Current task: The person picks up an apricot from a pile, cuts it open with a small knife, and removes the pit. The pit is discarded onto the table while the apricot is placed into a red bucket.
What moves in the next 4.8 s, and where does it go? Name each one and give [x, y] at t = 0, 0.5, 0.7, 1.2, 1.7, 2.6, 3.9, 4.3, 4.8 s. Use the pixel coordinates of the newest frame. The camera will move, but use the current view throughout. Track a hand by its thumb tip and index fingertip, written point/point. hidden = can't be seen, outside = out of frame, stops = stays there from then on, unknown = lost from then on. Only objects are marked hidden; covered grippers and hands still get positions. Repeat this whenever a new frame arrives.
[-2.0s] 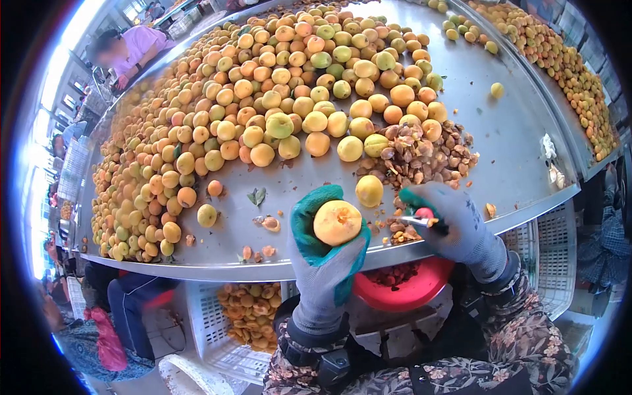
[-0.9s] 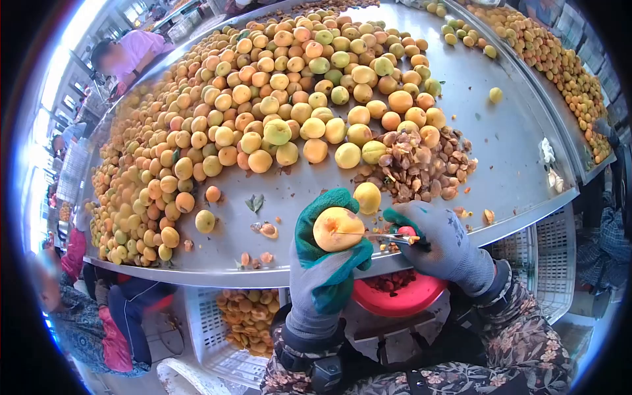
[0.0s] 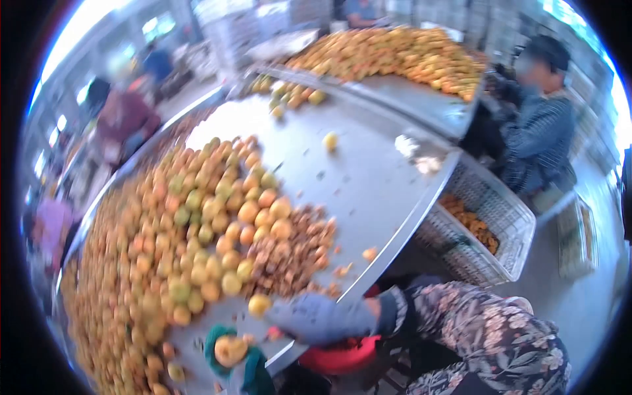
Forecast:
small knife with red handle: [271, 335] [278, 325] [279, 331] [269, 329] [253, 336] [230, 346] [307, 251] [316, 260] [324, 242]
large yellow-orange apricot: [230, 350] [236, 343] [243, 348] [219, 353] [209, 357] hidden [254, 297] [272, 301] [295, 303]
left hand: [254, 342]/[230, 330] [255, 349]/[215, 327] [261, 357]/[231, 330] [231, 372]/[207, 330] [226, 366]/[186, 343] [183, 364]/[177, 346] [232, 293]/[263, 282] [260, 302]/[262, 282] [321, 306]/[268, 285]
right hand: [288, 330]/[278, 319] [290, 325]/[277, 312] [279, 333]/[265, 319] [272, 334]/[252, 317] [284, 283]/[267, 268] [237, 350]/[216, 338] [280, 283]/[273, 263] [292, 283]/[278, 260] [287, 268]/[278, 259]

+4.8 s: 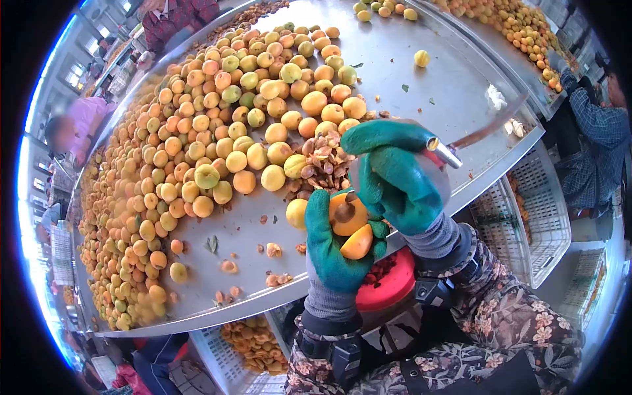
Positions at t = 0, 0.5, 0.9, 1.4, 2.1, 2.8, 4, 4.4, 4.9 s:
small knife with red handle: [440, 153] [409, 125] [404, 150] [434, 148] [426, 154] [358, 221] [341, 177] [331, 204] [334, 226]
large yellow-orange apricot: [351, 223] [345, 227] [350, 227] [358, 217] [349, 205] [321, 235] [201, 347] hidden hidden
small reddish apricot: [177, 246] [177, 246] [177, 246] [177, 246] [177, 246] [177, 246] [177, 246] [176, 246] [206, 249]
left hand: [378, 235]/[324, 192] [363, 223]/[337, 197] [361, 218]/[340, 195] [366, 212]/[340, 179] [374, 209]/[348, 180] [348, 239]/[332, 200] [189, 336]/[179, 311] [181, 264]/[156, 251] [209, 269]/[179, 235]
right hand: [374, 173]/[367, 157] [365, 157]/[356, 132] [355, 168]/[342, 149] [397, 136]/[370, 125] [388, 148]/[366, 133] [352, 230]/[325, 192] [333, 188]/[320, 154] [339, 214]/[327, 187] [328, 239]/[312, 211]

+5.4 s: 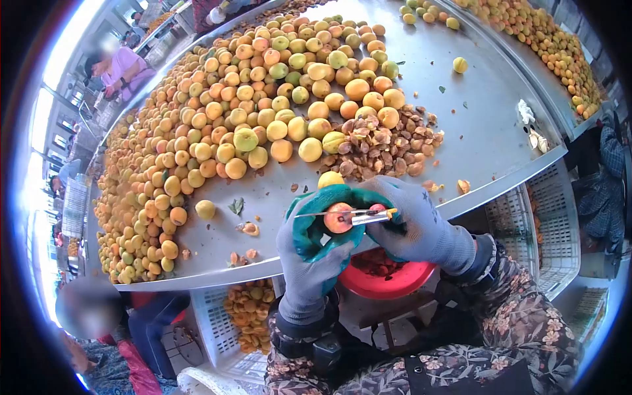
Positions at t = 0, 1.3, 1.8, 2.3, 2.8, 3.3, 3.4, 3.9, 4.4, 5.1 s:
small knife with red handle: [365, 214] [376, 161] [372, 207] [373, 213] [368, 216] [361, 209] [356, 209] [396, 185] [394, 189] [400, 173]
small reddish apricot: [339, 218] [325, 221] [319, 218] [329, 225] [330, 226] [329, 208] [322, 204] [323, 191] [353, 196] [350, 197]
left hand: [355, 233]/[333, 193] [333, 243]/[321, 198] [319, 236]/[308, 199] [328, 239]/[317, 206] [328, 253]/[316, 205] [325, 221]/[322, 187] [314, 219]/[323, 189] [325, 205]/[303, 171] [368, 222]/[338, 173] [344, 211]/[343, 191]
right hand: [366, 225]/[359, 194] [382, 171]/[372, 138] [377, 207]/[361, 175] [390, 208]/[367, 182] [377, 213]/[363, 191] [370, 206]/[357, 178] [366, 206]/[355, 178] [362, 197]/[351, 161] [367, 204]/[353, 172] [373, 193]/[363, 169]

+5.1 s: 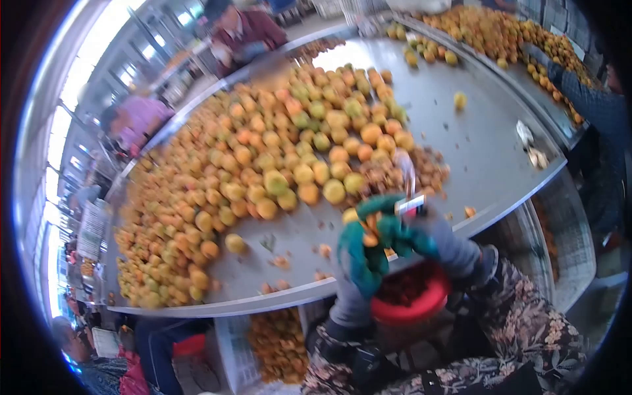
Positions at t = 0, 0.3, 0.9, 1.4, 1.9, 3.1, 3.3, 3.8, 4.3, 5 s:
small knife with red handle: [411, 205] [416, 204] [467, 169] [467, 181] [456, 160] [398, 191] [407, 186] [414, 166] [410, 169] [423, 179]
small reddish apricot: [370, 230] [362, 221] [376, 231] [389, 225] [395, 221] [366, 217] [336, 235] hidden hidden hidden
left hand: [367, 240]/[365, 224] [334, 225]/[357, 216] [353, 217]/[377, 206] [385, 221]/[386, 212] [404, 217]/[394, 205] [364, 217]/[356, 199] [320, 232]/[328, 219] [415, 384]/[417, 375] [389, 393]/[389, 385] [441, 312]/[434, 302]
right hand: [390, 224]/[381, 205] [393, 225]/[377, 203] [451, 153]/[424, 138] [439, 170]/[417, 154] [438, 146]/[418, 142] [390, 197]/[391, 175] [395, 191]/[393, 174] [405, 175]/[401, 165] [403, 173]/[400, 162] [407, 193]/[407, 177]

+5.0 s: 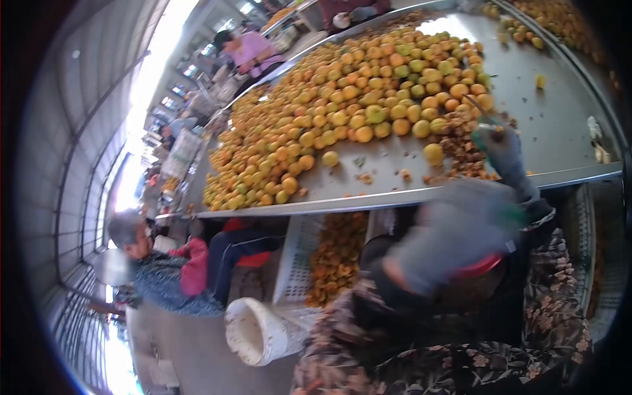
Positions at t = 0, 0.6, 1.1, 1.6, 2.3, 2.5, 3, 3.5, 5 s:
small knife with red handle: [492, 126] [480, 155] [475, 136] [435, 141] [434, 147] [430, 148] [452, 127] [453, 145] [444, 151]
yellow-green apricot: [330, 159] [365, 152] [415, 143] [415, 130] [414, 139] [413, 140] [412, 129] [421, 129] [412, 130]
left hand: [480, 208]/[475, 196] [341, 169]/[332, 154] [394, 132]/[415, 124] [398, 127]/[415, 120] [414, 136]/[419, 131] [422, 138]/[414, 132] [420, 134]/[404, 118] [416, 144]/[422, 115] [410, 144]/[418, 130]
right hand: [478, 135]/[480, 123] [471, 167]/[469, 147] [465, 149]/[467, 125] [437, 152]/[437, 130] [432, 157]/[434, 137] [429, 157]/[431, 141] [457, 140]/[459, 125] [456, 154]/[455, 138] [452, 157]/[448, 135]

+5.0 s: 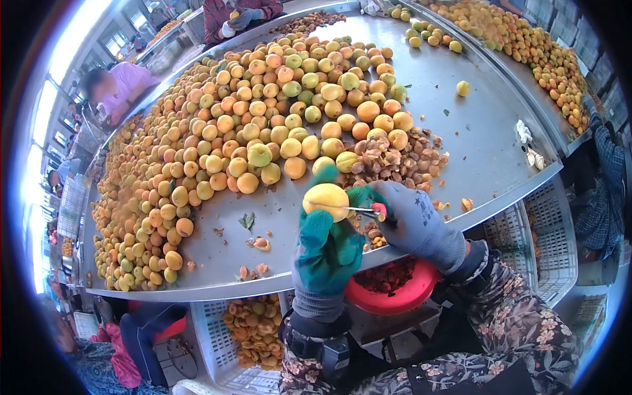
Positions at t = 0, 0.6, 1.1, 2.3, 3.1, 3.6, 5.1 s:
small knife with red handle: [367, 210] [368, 206] [371, 212] [376, 229] [389, 182] [354, 226] [426, 184]
yellow-green apricot: [326, 202] [321, 192] [307, 195] [364, 212] [353, 210] [346, 210] [328, 225]
left hand: [326, 225]/[331, 193] [337, 200]/[323, 169] [281, 198]/[325, 180] [346, 209]/[359, 194] [368, 198]/[340, 177] [356, 212]/[346, 193] [354, 224]/[316, 198]
right hand: [378, 215]/[372, 188] [381, 210]/[379, 190] [381, 218]/[375, 186] [365, 234]/[367, 198] [371, 198]/[366, 183] [358, 235]/[358, 199] [372, 185]/[349, 171]

